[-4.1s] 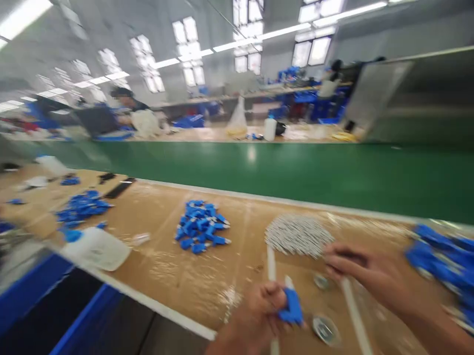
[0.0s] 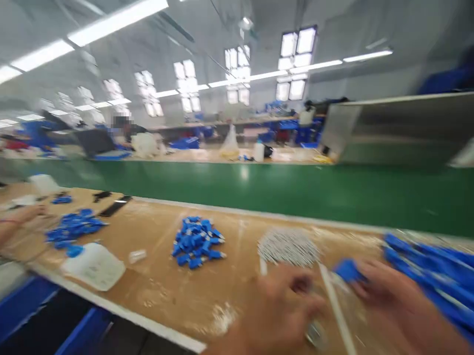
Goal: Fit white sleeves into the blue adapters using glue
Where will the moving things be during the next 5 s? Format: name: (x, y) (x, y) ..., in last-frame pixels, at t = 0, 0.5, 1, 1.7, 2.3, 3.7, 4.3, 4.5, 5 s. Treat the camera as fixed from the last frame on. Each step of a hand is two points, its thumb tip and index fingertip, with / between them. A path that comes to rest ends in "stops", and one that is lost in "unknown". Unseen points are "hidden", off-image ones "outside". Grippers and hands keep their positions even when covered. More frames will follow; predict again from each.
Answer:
blue adapter with white tip: hidden (320, 289) (278, 283) (280, 285) (308, 313) (307, 317) (291, 309) (282, 309) (274, 304)
thin wooden glue stick: hidden hidden (321, 318) (320, 327) (332, 308) (316, 310) (329, 329) (323, 316) hidden
left hand: (329, 320)/(319, 287) (319, 295)/(320, 277) (280, 278)/(281, 275) (282, 281)/(284, 278) (307, 301)/(321, 312) (306, 304)/(319, 322) (290, 301)/(302, 308) (278, 297)/(290, 302) (270, 293)/(282, 297)

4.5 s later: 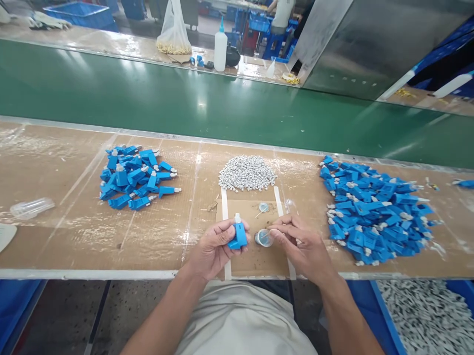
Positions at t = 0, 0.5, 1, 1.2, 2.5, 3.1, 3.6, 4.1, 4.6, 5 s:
blue adapter with white tip: (238, 235) (229, 231) (232, 231) (240, 229) (249, 226) (258, 236) (164, 176) hidden hidden hidden
blue adapter with white tip: hidden hidden hidden hidden hidden hidden hidden hidden (311, 167) (274, 217)
small white sleeve: hidden hidden (266, 187) (265, 207) (256, 221) (266, 228) hidden hidden hidden hidden
left hand: (235, 227)/(245, 227) (226, 224)/(237, 223) (228, 223)/(239, 223) (238, 221)/(249, 222) (255, 221)/(261, 220) (265, 226)/(267, 245) (173, 181)/(174, 178) unknown
right hand: (273, 232)/(267, 232) (263, 188)/(260, 191) (265, 187)/(266, 191) (269, 206)/(266, 205) (257, 220)/(257, 224) (267, 229)/(258, 218) (284, 231)/(274, 220) (332, 166)/(335, 166) (314, 157)/(309, 172) (284, 212)/(274, 205)

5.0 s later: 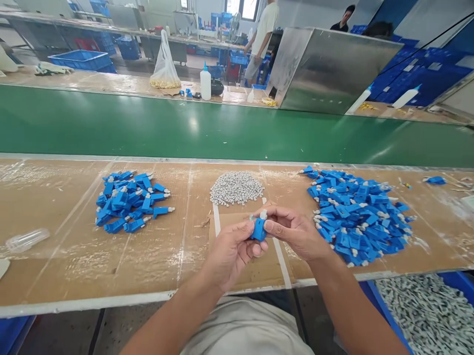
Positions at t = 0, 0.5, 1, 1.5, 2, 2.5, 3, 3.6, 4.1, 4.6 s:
blue adapter with white tip: (259, 228) (221, 227) (219, 228) (240, 237) (248, 242) (248, 243) (242, 242) (225, 240) (224, 241) (228, 236)
thin wooden glue stick: hidden (260, 243) (257, 245) (272, 233) (259, 232) (257, 233) (263, 232) (250, 207) hidden hidden
left hand: (256, 221)/(268, 227) (220, 225)/(223, 222) (218, 224)/(221, 225) (240, 231)/(243, 238) (247, 234)/(253, 244) (247, 234)/(252, 244) (241, 235)/(246, 241) (224, 234)/(231, 238) (223, 234)/(231, 239) (227, 229)/(235, 237)
right hand: (267, 222)/(260, 216) (258, 241)/(258, 239) (258, 246)/(253, 246) (281, 228)/(279, 229) (272, 229)/(268, 229) (267, 232)/(263, 231) (272, 233)/(271, 231) (254, 208)/(252, 212) (244, 205)/(245, 208) (246, 221)/(247, 224)

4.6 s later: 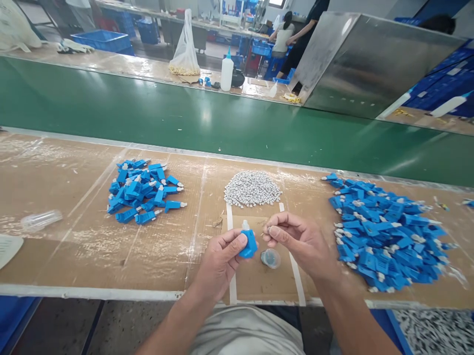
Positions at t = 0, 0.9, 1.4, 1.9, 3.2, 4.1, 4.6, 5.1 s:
blue adapter with white tip: (247, 243) (259, 251) (261, 255) (264, 257) hidden hidden hidden hidden
blue adapter with white tip: (331, 177) (331, 177) (331, 177) (331, 177) (331, 177) (282, 215) (262, 229) (245, 229)
small white sleeve: (267, 230) (266, 244) (269, 247) hidden hidden hidden hidden hidden
left hand: (247, 235)/(255, 244) (261, 246)/(269, 244) (263, 248)/(274, 251) (271, 254)/(277, 252) unknown
right hand: (270, 229)/(268, 231) (268, 244)/(267, 249) (272, 249)/(274, 255) (273, 254)/(276, 259) (334, 185)/(332, 183) (305, 215)/(293, 204) (291, 246)/(282, 227) (270, 249)/(263, 248)

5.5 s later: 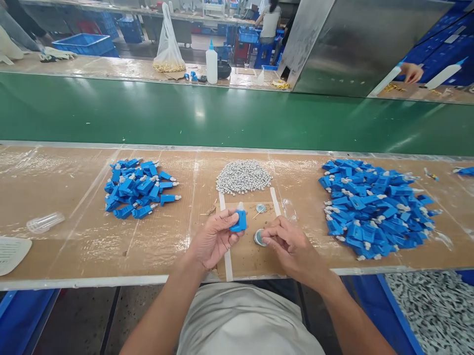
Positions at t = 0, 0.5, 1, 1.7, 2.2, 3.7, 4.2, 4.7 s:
blue adapter with white tip: (239, 220) (256, 230) (259, 233) (258, 232) (244, 230) (230, 234) (240, 230) (252, 229)
thin wooden glue stick: (263, 235) (281, 220) (270, 221) (266, 223) (271, 227) hidden hidden hidden
small white sleeve: hidden hidden hidden hidden hidden (249, 196) (280, 210) (270, 214)
left hand: (240, 215)/(241, 214) (257, 224)/(261, 229) (258, 224)/(262, 231) (258, 224)/(261, 232) (243, 224)/(245, 227) (231, 227)/(232, 231) (240, 220)/(245, 226) (250, 219)/(257, 223)
right hand: (267, 236)/(262, 242) (292, 216)/(288, 216) (282, 220)/(278, 222) (276, 224)/(273, 224) (276, 226)/(274, 226) (249, 196)/(249, 197) (281, 209)/(276, 210) (273, 215)/(269, 211)

